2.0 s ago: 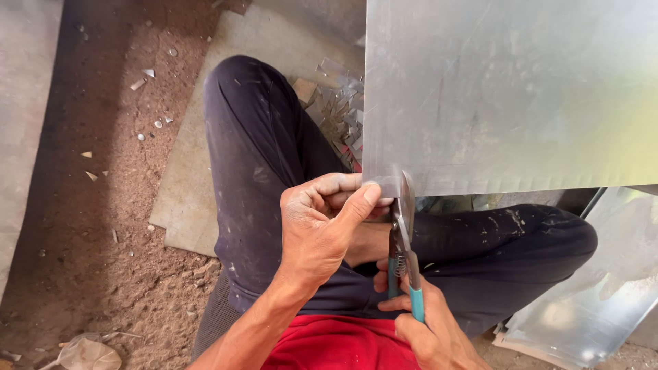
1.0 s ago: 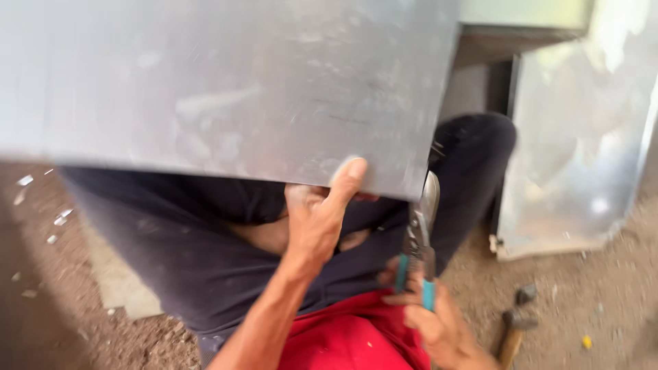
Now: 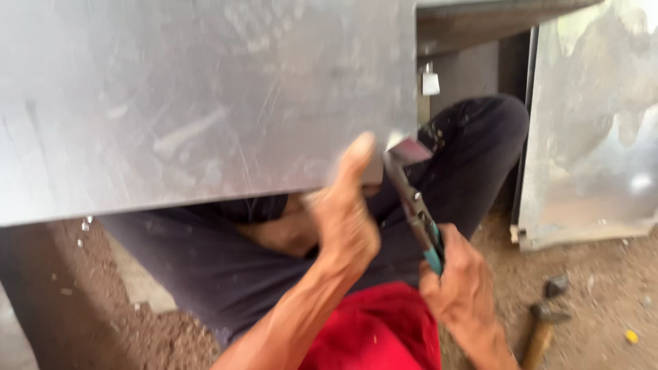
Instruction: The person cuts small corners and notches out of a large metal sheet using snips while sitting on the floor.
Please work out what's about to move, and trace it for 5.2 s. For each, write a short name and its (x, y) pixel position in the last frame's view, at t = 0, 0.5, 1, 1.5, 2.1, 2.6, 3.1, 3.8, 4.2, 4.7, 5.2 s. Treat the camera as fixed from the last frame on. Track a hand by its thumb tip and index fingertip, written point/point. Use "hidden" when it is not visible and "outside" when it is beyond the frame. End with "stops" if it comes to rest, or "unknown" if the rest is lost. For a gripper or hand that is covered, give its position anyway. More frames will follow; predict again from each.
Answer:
tin snips with teal handles: (415, 211) (401, 219) (290, 219) (290, 205) (408, 257) (416, 238) (421, 232) (452, 226) (341, 246) (288, 218) (315, 226)
large metal sheet: (206, 103) (145, 103) (251, 41) (232, 49) (229, 89) (279, 97) (243, 100) (195, 71) (273, 36) (233, 50) (262, 53)
left hand: (368, 150)/(364, 150) (9, 177)/(50, 172) (189, 174)/(200, 165) (182, 161)/(192, 158) (351, 176)/(352, 190) (409, 182)/(410, 174) (413, 162)/(402, 156) outside (219, 172)/(223, 164) (191, 183)/(200, 176) (159, 106)/(186, 151)
right hand: (429, 265)/(430, 248) (396, 272)/(392, 271) (299, 291)/(282, 252) (297, 267)/(292, 257) (383, 323)/(371, 279) (396, 299)/(386, 264) (427, 281)/(426, 274) (433, 284)/(425, 278) (352, 312)/(336, 279) (296, 292)/(288, 256) (326, 285)/(320, 266)

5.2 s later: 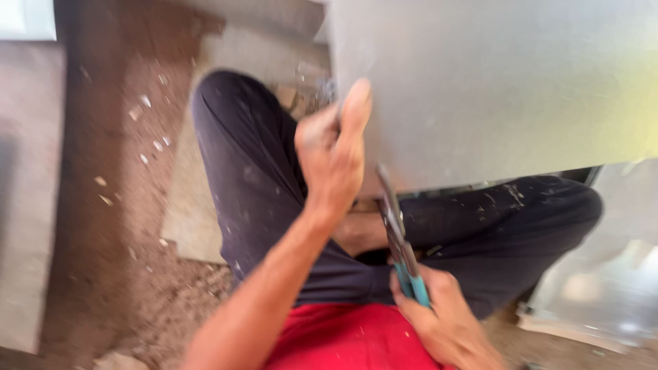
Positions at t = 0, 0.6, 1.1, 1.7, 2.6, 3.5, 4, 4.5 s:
tin snips with teal handles: (399, 238) (469, 272) (465, 264) (468, 263) (395, 216) (466, 287) (475, 273) (441, 272)
large metal sheet: (499, 90) (503, 138) (504, 144) (441, 105) (513, 104) (482, 109) (540, 147) (508, 124)
left hand: (358, 94)/(349, 139) (510, 221)/(506, 216) (508, 222)/(505, 218) (413, 180)/(424, 179) (382, 164)/(378, 159) (492, 212)/(486, 216) (512, 230)/(509, 223) (504, 225)/(484, 210)
right hand: (403, 296)/(393, 276) (444, 324)/(434, 280) (439, 303)/(431, 298) (456, 309)/(452, 303) (390, 288)/(375, 252) (442, 335)/(427, 294) (456, 321)/(444, 293) (439, 315)/(448, 302)

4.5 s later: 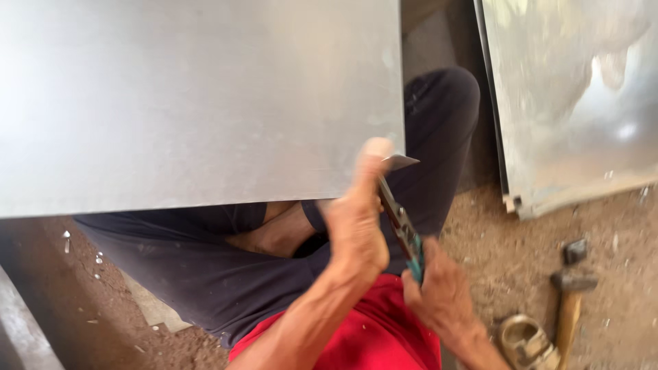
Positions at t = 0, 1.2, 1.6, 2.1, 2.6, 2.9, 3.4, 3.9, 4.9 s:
tin snips with teal handles: (401, 226) (389, 257) (389, 257) (389, 257) (389, 257) (389, 257) (370, 212) (261, 227) (285, 223)
large metal sheet: (200, 103) (560, 89) (518, 84) stops
large metal sheet: hidden outside outside outside (189, 14) (205, 10) outside (227, 23) (225, 46)
left hand: (370, 164)/(360, 156) (501, 91)/(495, 94) (474, 119)/(479, 107) unknown
right hand: (415, 270)/(423, 251) (546, 226)/(542, 230) (523, 188)/(529, 190) (475, 148)/(494, 144) (469, 183)/(499, 165) (382, 263)/(425, 233) (389, 266)/(377, 246) (301, 295)/(280, 248) (333, 266)/(323, 250)

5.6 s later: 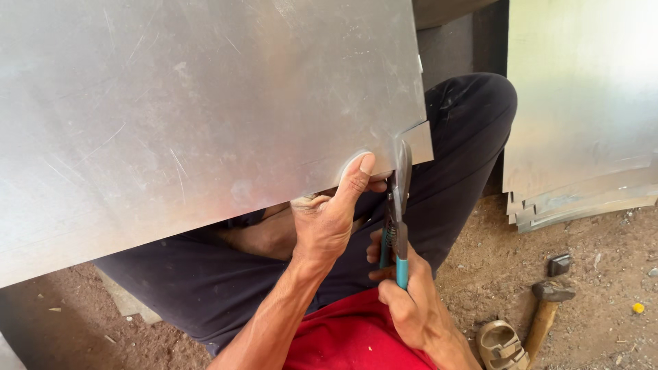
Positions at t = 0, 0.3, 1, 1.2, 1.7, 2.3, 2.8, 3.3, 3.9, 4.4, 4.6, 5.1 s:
tin snips with teal handles: (398, 216) (400, 212) (387, 213) (365, 219) (279, 219) (284, 214) (408, 250) (419, 223) (438, 244) (419, 220) (374, 223) (286, 217)
large metal sheet: (206, 113) (207, 120) (119, 105) (172, 90) (272, 35) (276, 50) (214, 87) (249, 96) (179, 88) (166, 62) (287, 16) (276, 19)
left hand: (366, 167)/(370, 157) (368, 168)/(369, 159) (37, 198)/(70, 186) outside (169, 187)/(177, 180) (123, 110)/(148, 154) (356, 171)/(365, 166) (401, 170)/(404, 161) (426, 165)/(408, 149) outside (220, 144)/(231, 148) (178, 192)/(184, 178)
right hand: (386, 288)/(374, 240) (388, 274)/(378, 264) (387, 265)/(386, 259) (368, 276)/(360, 269) (286, 296)/(272, 250) (294, 273)/(292, 268) (392, 316)/(377, 268) (401, 291)/(390, 257) (424, 292)/(416, 281) (411, 279)/(401, 269) (374, 285)/(365, 275) (293, 293)/(280, 243)

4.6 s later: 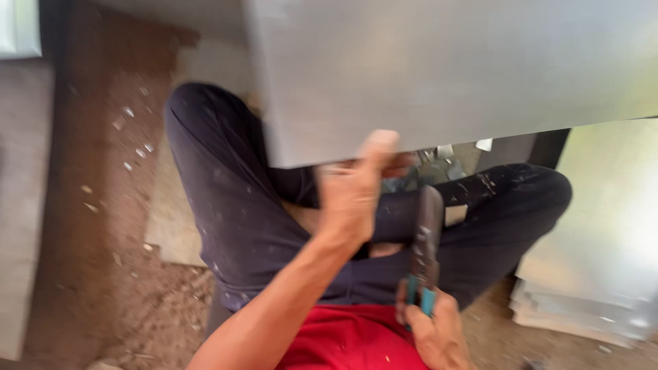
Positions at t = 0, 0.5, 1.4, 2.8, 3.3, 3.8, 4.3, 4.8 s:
tin snips with teal handles: (425, 255) (364, 213) (419, 260) (471, 282) (422, 244) (373, 204) (376, 209) (470, 280)
large metal sheet: (447, 70) (449, 69) (386, 91) (329, 80) (449, 84) (467, 84) (472, 94) (373, 87)
left hand: (379, 138)/(381, 144) (326, 161)/(330, 152) (352, 141)/(348, 183) (500, 210)/(482, 189) (269, 132)/(277, 131) (347, 152)/(347, 147) (356, 80)/(340, 118) (473, 200)/(472, 201)
right hand: (412, 308)/(401, 298) (370, 283)/(354, 239) (428, 316)/(406, 291) (444, 323)/(437, 310) (412, 296)/(403, 287) (368, 273)/(356, 233) (376, 268)/(368, 257) (438, 327)/(426, 285)

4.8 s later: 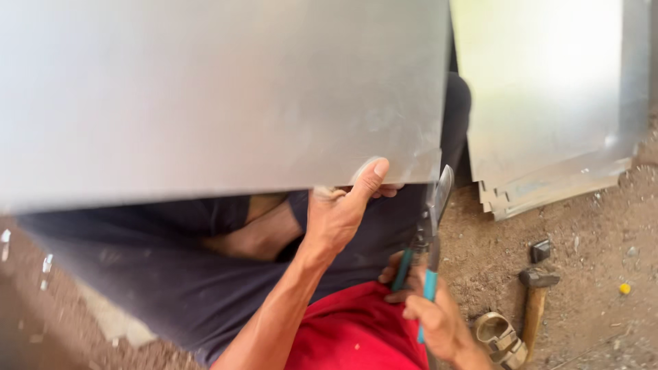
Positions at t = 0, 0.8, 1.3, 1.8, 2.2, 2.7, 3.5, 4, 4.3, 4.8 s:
tin snips with teal handles: (426, 243) (421, 223) (402, 259) (375, 267) (375, 267) (375, 267) (378, 211) (297, 219) (271, 207) (276, 203)
large metal sheet: (224, 98) (262, 115) (92, 73) (142, 45) (515, 84) (565, 82) stops
large metal sheet: outside outside outside outside outside outside outside outside (144, 29) (123, 36)
left hand: (379, 168)/(384, 166) (412, 176)/(414, 169) (400, 183)/(374, 163) (142, 190)/(148, 190) (441, 138)/(435, 140) (540, 109)/(542, 84) outside (130, 194)/(135, 178) (141, 194)/(149, 179) (123, 192)/(131, 185)
right hand: (410, 306)/(391, 263) (402, 280)/(399, 276) (404, 282)/(416, 251) (382, 181)/(378, 195) (504, 242)/(498, 237) (559, 252)/(546, 246) (405, 266)/(389, 245) (333, 283)/(295, 241) (292, 279)/(274, 242) (294, 264)/(288, 256)

